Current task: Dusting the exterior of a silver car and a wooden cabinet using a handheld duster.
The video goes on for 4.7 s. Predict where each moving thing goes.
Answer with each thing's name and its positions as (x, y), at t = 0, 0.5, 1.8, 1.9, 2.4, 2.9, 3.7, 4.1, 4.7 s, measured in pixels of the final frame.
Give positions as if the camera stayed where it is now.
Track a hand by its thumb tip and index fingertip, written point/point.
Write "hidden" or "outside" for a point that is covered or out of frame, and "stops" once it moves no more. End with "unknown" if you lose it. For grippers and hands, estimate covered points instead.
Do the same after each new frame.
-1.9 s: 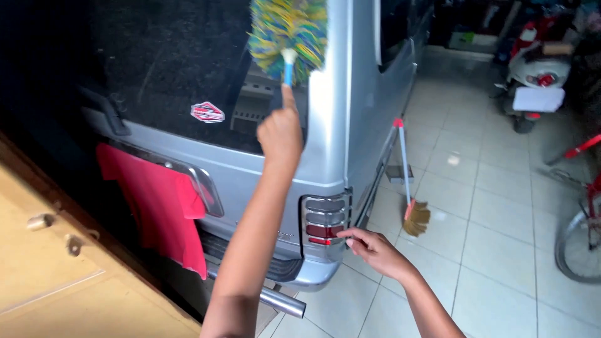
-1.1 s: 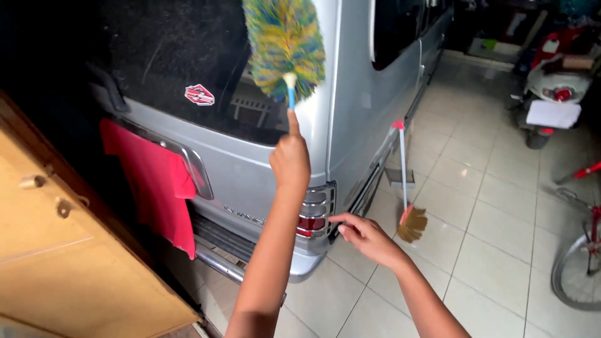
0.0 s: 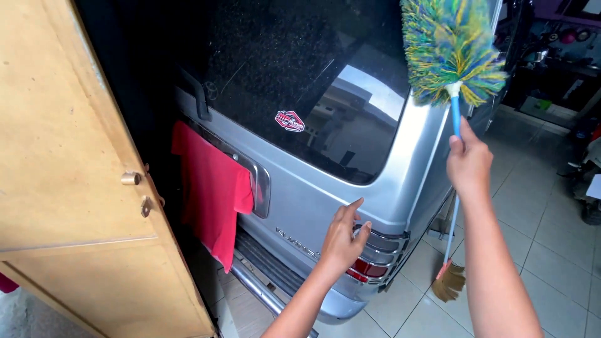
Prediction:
green and yellow duster with blue handle: (452, 68) (416, 67) (351, 91) (396, 83) (291, 111) (267, 131) (280, 95) (404, 47) (415, 15)
left hand: (369, 227)/(362, 203) (344, 207)/(339, 184) (306, 197)/(295, 175) (306, 198)/(295, 177) (294, 194)/(284, 175) (288, 192)/(277, 172) (282, 197)/(269, 177) (283, 200)/(270, 181) (294, 203)/(286, 184)
right hand: (458, 140)/(461, 120) (430, 141)/(431, 121) (368, 172)/(372, 143) (385, 158)/(394, 133) (322, 175)/(318, 148) (316, 172)/(309, 159) (324, 140)/(317, 122) (399, 119)/(406, 96) (442, 86)/(436, 51)

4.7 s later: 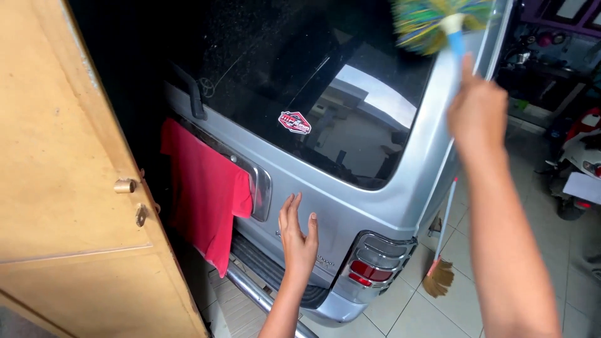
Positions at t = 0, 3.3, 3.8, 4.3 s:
green and yellow duster with blue handle: (445, 17) hidden (329, 145) (368, 59)
left hand: (312, 215)/(301, 194) (338, 212)/(319, 202) (333, 225)/(314, 213) (335, 229)/(316, 216)

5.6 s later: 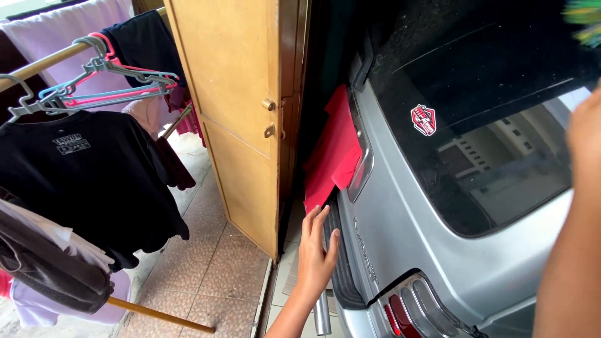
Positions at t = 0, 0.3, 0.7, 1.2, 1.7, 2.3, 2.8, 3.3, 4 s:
green and yellow duster with blue handle: (584, 19) (535, 6) (539, 7) (485, 26) outside outside (444, 135) (401, 137) (360, 139)
left hand: (334, 230)/(328, 209) (327, 233)/(319, 211) (332, 236)/(323, 213) (348, 238)/(339, 216) (360, 245)/(352, 221) (378, 253)/(370, 230) (362, 242)/(357, 219) (317, 227)/(314, 206) (275, 219)/(272, 199)
right hand: (586, 83)/(591, 62) (541, 69)/(553, 46) (576, 26)/(555, 48) (505, 79)/(502, 69) outside outside (495, 222)/(487, 190) unknown

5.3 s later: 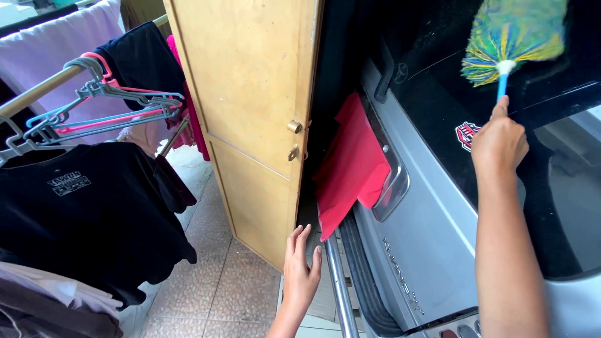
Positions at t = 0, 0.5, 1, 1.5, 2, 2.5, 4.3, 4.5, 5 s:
green and yellow duster with blue handle: (512, 45) outside (504, 18) (569, 3) outside outside hidden outside outside
left hand: (316, 247)/(310, 227) (320, 244)/(313, 222) (334, 235)/(325, 215) (351, 215)/(340, 195) (338, 160)/(329, 139) (324, 92)/(308, 69) (317, 95)/(318, 72) stops
right hand: (491, 124)/(501, 99) outside (496, 81)/(504, 61) (522, 58)/(553, 27) (510, 58)/(531, 29) (488, 21)/(506, 3) unknown

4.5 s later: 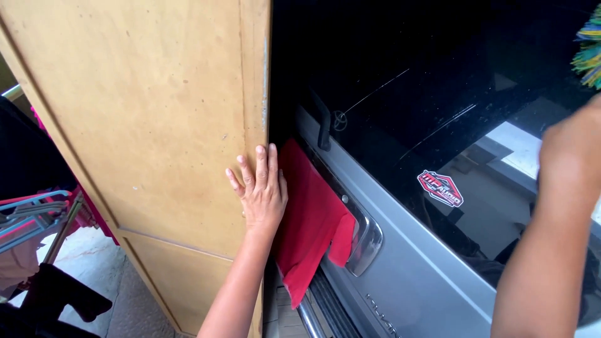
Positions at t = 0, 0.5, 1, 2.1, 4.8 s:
green and yellow duster with blue handle: (589, 54) (560, 27) (489, 24) outside hidden
left hand: (274, 171)/(273, 148) (273, 169)/(270, 145) (278, 168)/(272, 146) (282, 164)/(269, 152) (285, 162)/(274, 153)
right hand: (565, 135)/(573, 138) (515, 128)/(544, 95) (429, 81)/(452, 63) (391, 22)/(394, 6) unknown

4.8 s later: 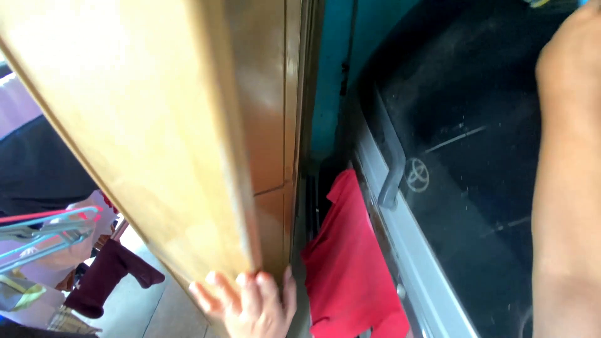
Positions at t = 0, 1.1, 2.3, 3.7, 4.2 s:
green and yellow duster with blue handle: hidden (415, 129) (351, 193) (381, 194) outside
left hand: (292, 269)/(263, 277) (274, 285)/(268, 269) (265, 299)/(264, 277) (276, 303)/(255, 283) (287, 336)/(250, 291)

